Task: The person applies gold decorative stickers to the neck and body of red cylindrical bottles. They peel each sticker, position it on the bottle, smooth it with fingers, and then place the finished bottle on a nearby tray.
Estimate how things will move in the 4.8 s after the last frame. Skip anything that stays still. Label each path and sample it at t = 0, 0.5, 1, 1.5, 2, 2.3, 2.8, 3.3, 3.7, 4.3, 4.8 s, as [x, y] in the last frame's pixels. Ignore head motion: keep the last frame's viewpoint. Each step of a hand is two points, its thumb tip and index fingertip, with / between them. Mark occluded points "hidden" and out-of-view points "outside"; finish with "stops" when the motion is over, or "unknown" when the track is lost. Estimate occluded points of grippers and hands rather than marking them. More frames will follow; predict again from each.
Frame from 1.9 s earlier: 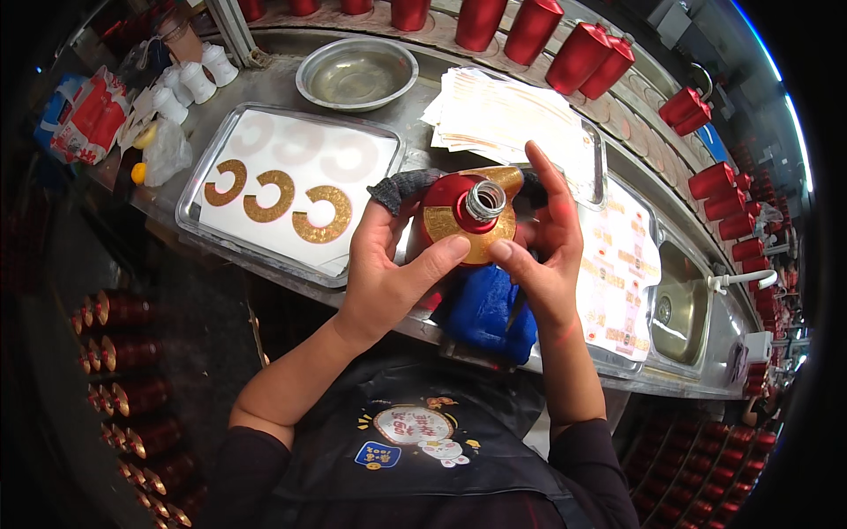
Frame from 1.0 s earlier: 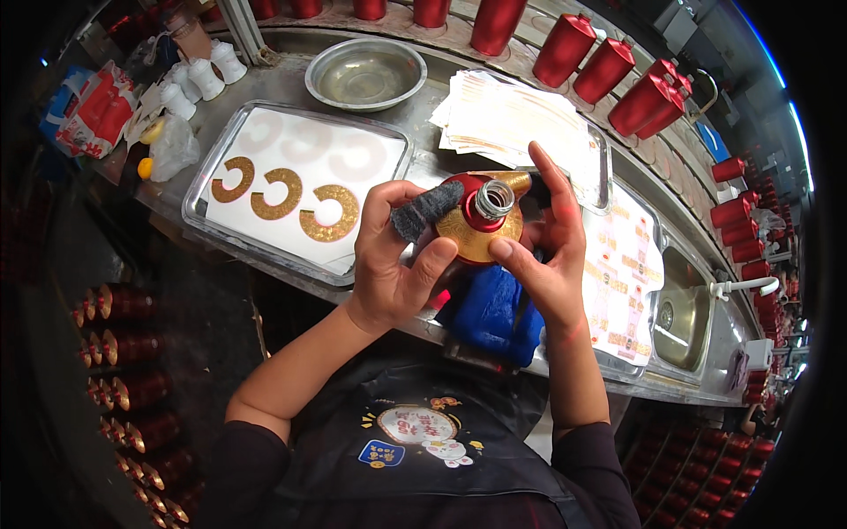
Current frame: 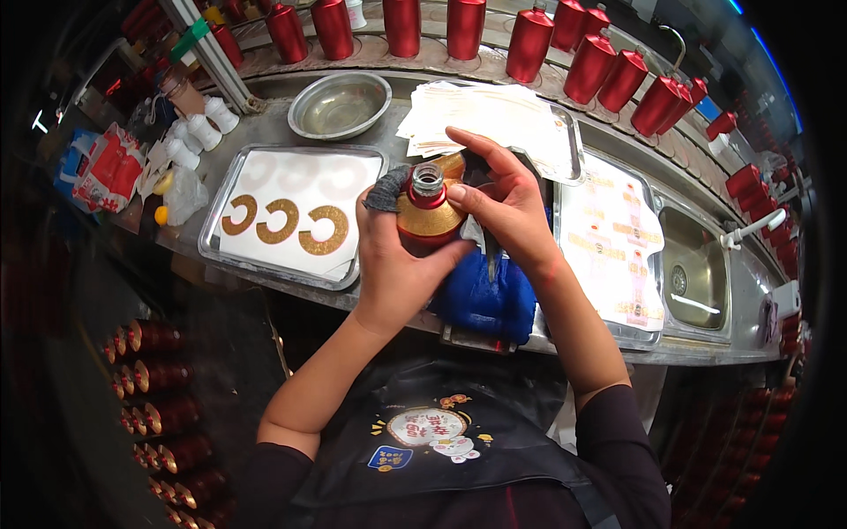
gold ring sticker: [429, 220] [422, 232] stops
dark blue scraper: [491, 261] [487, 262] [486, 265] [482, 296] [480, 292] [475, 292] [479, 288] [477, 283] [481, 284] [481, 224] [497, 220]
left hand: [462, 251]/[405, 183] [444, 277]/[405, 181] [446, 269]/[403, 182] [433, 272]/[404, 177] [415, 235]/[408, 181] [423, 238]/[409, 184] [433, 231]/[414, 182] [433, 233]/[414, 183] [434, 232]/[413, 182] [421, 236]/[410, 184] [423, 237]/[414, 185]
right hand: [450, 194]/[451, 134] [446, 203]/[453, 138] [450, 211]/[459, 149] [445, 245]/[456, 198] [446, 230]/[453, 201] [443, 236]/[454, 203] [442, 224]/[449, 203] [444, 208]/[450, 197] [452, 217]/[452, 203] [472, 220]/[483, 197] [480, 187]/[492, 170]

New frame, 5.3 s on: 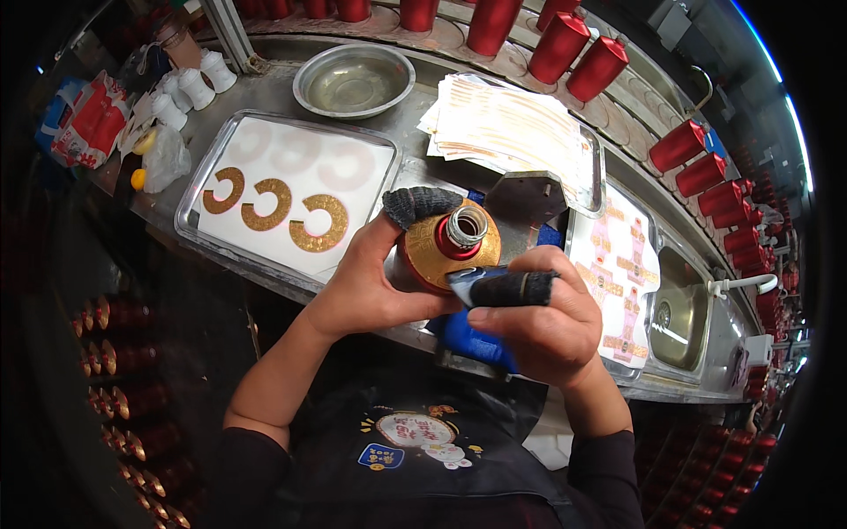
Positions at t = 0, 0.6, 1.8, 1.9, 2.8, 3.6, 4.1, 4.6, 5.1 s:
red bottle: [443, 251] [459, 250] [451, 253] [449, 255] [435, 247] [427, 263] [434, 262] [439, 278] [444, 266]
gold ring sticker: [445, 261] [466, 265] [447, 263] [447, 264] [432, 262] [422, 282] [429, 281] [445, 300] [450, 284]
dark blue scraper: [476, 287] [453, 306] [478, 284] [474, 285] [440, 322] [500, 224] [509, 257] [434, 201] [493, 192]
left hand: [455, 306]/[448, 209] [486, 290]/[436, 217] [480, 302]/[435, 202] [475, 312]/[443, 206] [467, 288]/[415, 217] [432, 319]/[427, 202] [455, 320]/[418, 224] [437, 332]/[441, 213] [455, 324]/[443, 218]
right hand: [492, 320]/[481, 313] [478, 316]/[462, 312] [474, 305]/[483, 294] [474, 304]/[482, 292] [447, 338]/[442, 324] [491, 216]/[501, 199] [496, 247]/[507, 226] [416, 208]/[413, 181] [473, 191]/[481, 170]

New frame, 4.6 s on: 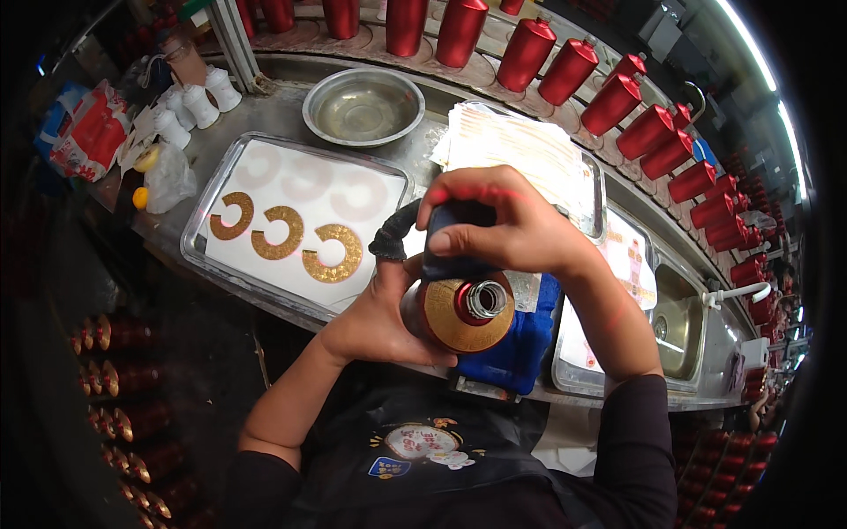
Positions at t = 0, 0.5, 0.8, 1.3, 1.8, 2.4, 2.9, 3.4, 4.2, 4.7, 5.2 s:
red bottle: [457, 308] [462, 299] [470, 285] [459, 275] [535, 322] [526, 306] stops
gold ring sticker: [461, 328] [465, 315] [477, 299] [459, 278] [559, 244] [546, 240] stops
dark blue scraper: [458, 238] [511, 229] [533, 288] [482, 315] [555, 407] [553, 376] [550, 354] [558, 368] [560, 367] [559, 364] [567, 352]
left hand: [458, 360]/[459, 246] [473, 352]/[463, 252] [490, 329]/[446, 243] [477, 311]/[420, 231] [562, 313]/[515, 237] [543, 278]/[489, 232] [446, 161]/[384, 151] [438, 164]/[381, 153] [440, 191]/[412, 167] [447, 180]/[418, 171] [444, 166]/[423, 158]
right hand: [442, 245]/[437, 218] [493, 228]/[499, 207] [517, 301]/[525, 289] [477, 350]/[475, 346] [535, 378]/[553, 319] [522, 366]/[545, 312] [541, 347]/[554, 306] [549, 339]/[560, 300] [558, 324]/[569, 289] [556, 323]/[568, 288] [569, 306]/[580, 275]

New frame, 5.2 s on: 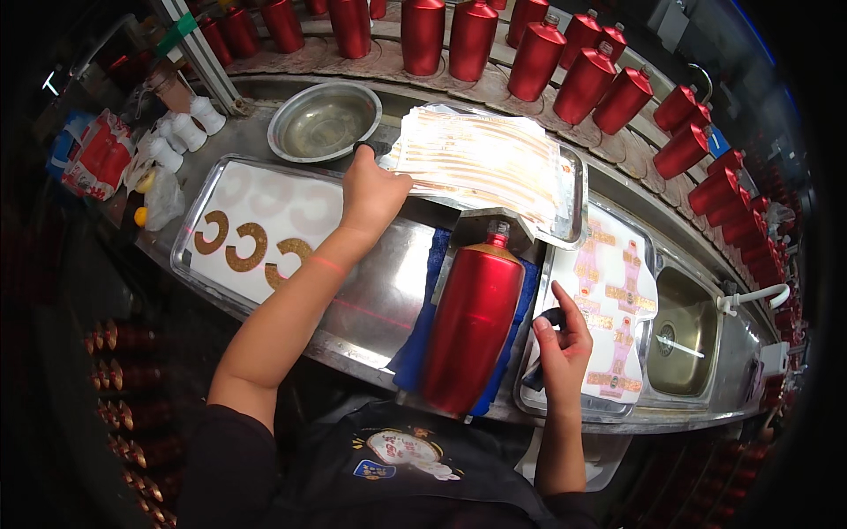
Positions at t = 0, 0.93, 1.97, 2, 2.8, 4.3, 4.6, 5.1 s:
dark blue scraper: [536, 372] [565, 269] [575, 306] [570, 296] hidden [503, 459] stops
thin gold strip sticker: [470, 192] [483, 202] [524, 203] [539, 207] [451, 395] [464, 400] stops
left hand: [402, 174]/[381, 168] [393, 166]/[374, 159] [464, 154]/[440, 146] [488, 166]/[469, 153] [414, 385]/[401, 376] [436, 386]/[422, 306] [422, 376]/[421, 308] [439, 393]/[428, 312]
right hand: [539, 321]/[555, 285] [569, 233]/[564, 234] [588, 264]/[589, 207] [579, 258]/[577, 196] [485, 407]/[491, 410] [500, 408]/[502, 414] [501, 410]/[501, 416] [505, 403]/[504, 411]

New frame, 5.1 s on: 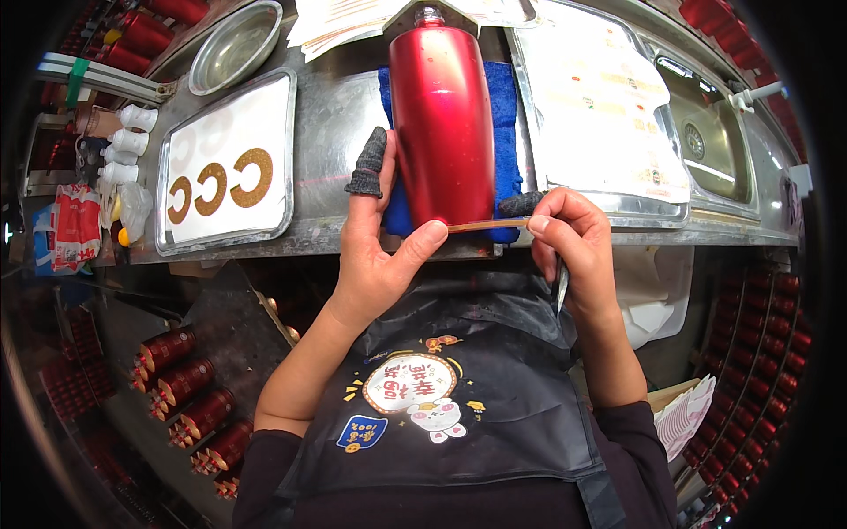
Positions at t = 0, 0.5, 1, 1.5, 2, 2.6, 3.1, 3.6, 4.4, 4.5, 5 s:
dark blue scraper: [562, 287] [558, 287] [560, 286] [555, 286] [540, 285] [532, 283] [525, 287] [544, 307] [542, 289] [545, 300] [541, 290]
thin gold strip sticker: [484, 225] [480, 224] [485, 224] [486, 224] [473, 223] [479, 222] [491, 218] [465, 229] [477, 224] stops
left hand: [443, 226]/[388, 135] [424, 222]/[383, 139] [439, 226]/[387, 139] [419, 269]/[432, 230] [404, 265]/[418, 232] [412, 261]/[414, 238] [456, 226]/[477, 190] [415, 264]/[410, 224] [409, 249]/[434, 220] [407, 251]/[429, 223] [413, 247]/[447, 222]
right hand: [535, 217]/[539, 229] [533, 216]/[537, 229] [532, 216]/[538, 228] [529, 216]/[536, 226] [516, 220]/[526, 229] [513, 215]/[520, 224] [501, 221]/[513, 229] [512, 234]/[520, 239] [511, 219]/[520, 227] [516, 225]/[525, 233] [512, 221]/[520, 228]

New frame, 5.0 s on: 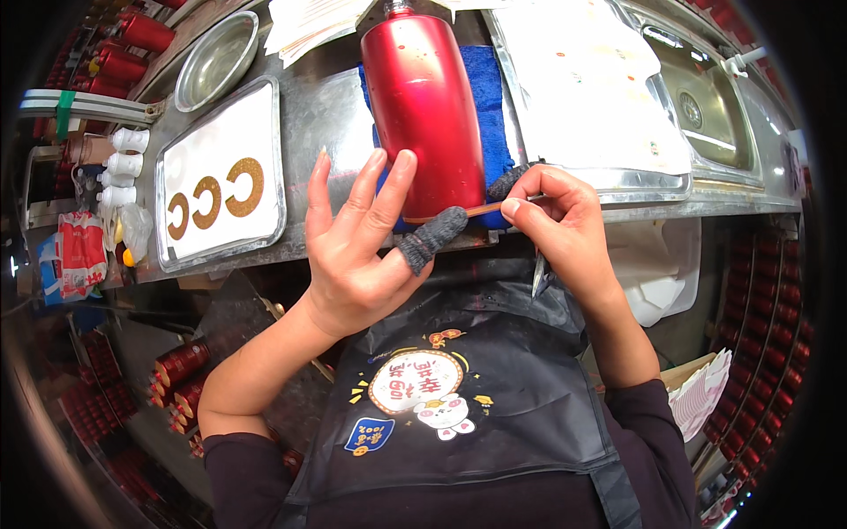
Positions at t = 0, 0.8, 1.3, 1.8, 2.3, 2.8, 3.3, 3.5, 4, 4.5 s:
dark blue scraper: [541, 275] [543, 307] [546, 277] [534, 278] [551, 290] [546, 274] [537, 283] [550, 300] [553, 276] [540, 278]
thin gold strip sticker: [472, 210] [455, 223] [467, 214] [460, 215] [463, 220] [470, 212] [446, 219] [453, 224] [466, 215] [454, 217]
left hand: [408, 242]/[438, 213] [413, 257]/[403, 216] [416, 251]/[431, 217] [445, 219]/[442, 162] [414, 252]/[408, 220] [421, 239]/[438, 213] [428, 240]/[397, 181] [416, 258]/[392, 211] [415, 248]/[425, 219] [439, 220]/[427, 163]
right hand: [506, 206]/[514, 213] [506, 232]/[515, 233] [508, 211]/[519, 216] [496, 214]/[504, 217] [514, 224]/[525, 226] [507, 212]/[517, 215] [493, 223]/[503, 223] [507, 228]/[521, 231] [510, 211]/[521, 217] [493, 216]/[501, 218]

